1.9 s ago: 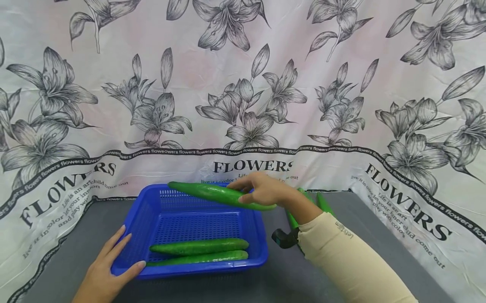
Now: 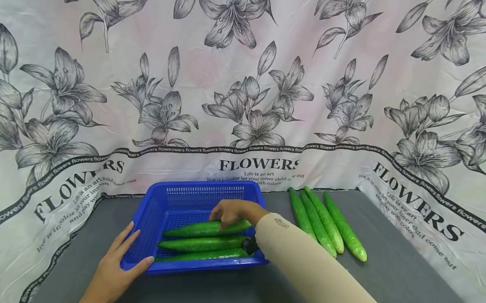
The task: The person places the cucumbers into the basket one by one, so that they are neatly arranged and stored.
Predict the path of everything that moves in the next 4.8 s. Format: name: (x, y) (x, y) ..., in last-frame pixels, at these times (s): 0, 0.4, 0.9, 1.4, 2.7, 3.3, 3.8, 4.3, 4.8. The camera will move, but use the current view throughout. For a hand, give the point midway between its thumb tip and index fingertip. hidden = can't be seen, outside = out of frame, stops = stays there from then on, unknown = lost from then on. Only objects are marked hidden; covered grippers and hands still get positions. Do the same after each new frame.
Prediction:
right hand: (219, 225) (219, 227) (217, 226) (216, 210) (255, 208) (281, 205) (302, 202) (314, 201) (327, 201)

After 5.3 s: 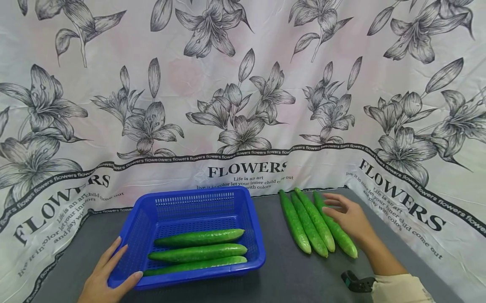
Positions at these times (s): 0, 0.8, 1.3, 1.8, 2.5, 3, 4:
green cucumber: (335, 226) (335, 226) (335, 226) (334, 226) (338, 226) (340, 221) (335, 212)
right hand: (325, 200) (334, 208) (334, 214) (332, 216) (337, 218) (339, 213) (329, 205)

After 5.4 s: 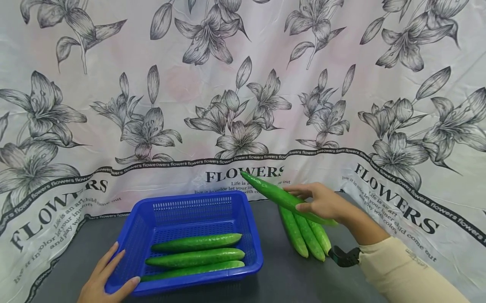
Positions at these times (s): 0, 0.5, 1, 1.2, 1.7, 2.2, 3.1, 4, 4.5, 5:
green cucumber: (287, 200) (260, 197) (238, 198) (226, 199) (202, 206) (191, 213) (192, 227) (193, 232) stops
right hand: (292, 197) (269, 195) (245, 196) (236, 197) (212, 203) (201, 211) (205, 223) (206, 226) (202, 218) (204, 205)

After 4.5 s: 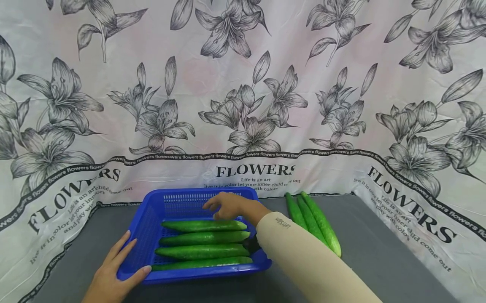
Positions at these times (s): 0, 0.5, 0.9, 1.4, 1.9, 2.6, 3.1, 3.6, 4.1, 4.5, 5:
right hand: (213, 213) (216, 200) (227, 193) (248, 191) (274, 194) (303, 192) (314, 192) (323, 193) (327, 199) (326, 206) (325, 213)

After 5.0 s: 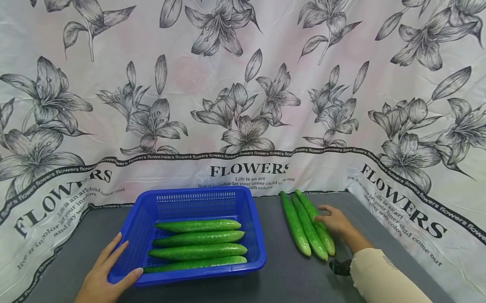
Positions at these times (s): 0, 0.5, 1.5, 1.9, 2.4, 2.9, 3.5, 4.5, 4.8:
green cucumber: (317, 221) (317, 220) (323, 215) (323, 210) (317, 206) (307, 202) (286, 198) (245, 194) (228, 191)
right hand: (319, 211) (318, 214) (325, 210) (324, 205) (319, 201) (312, 199) (296, 195) (260, 191) (246, 188)

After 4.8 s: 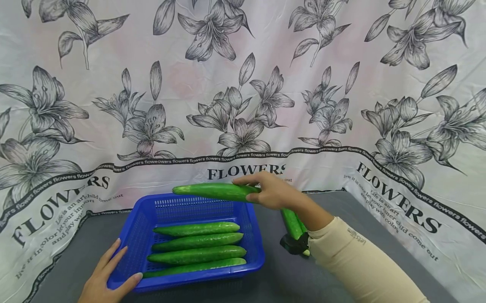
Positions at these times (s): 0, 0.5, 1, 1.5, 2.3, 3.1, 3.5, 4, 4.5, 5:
green cucumber: (222, 192) (199, 195) (191, 206) (193, 213) (196, 219) stops
right hand: (242, 190) (220, 192) (209, 203) (209, 209) (210, 216) (211, 203) (221, 200) (238, 197) (255, 203) (271, 208)

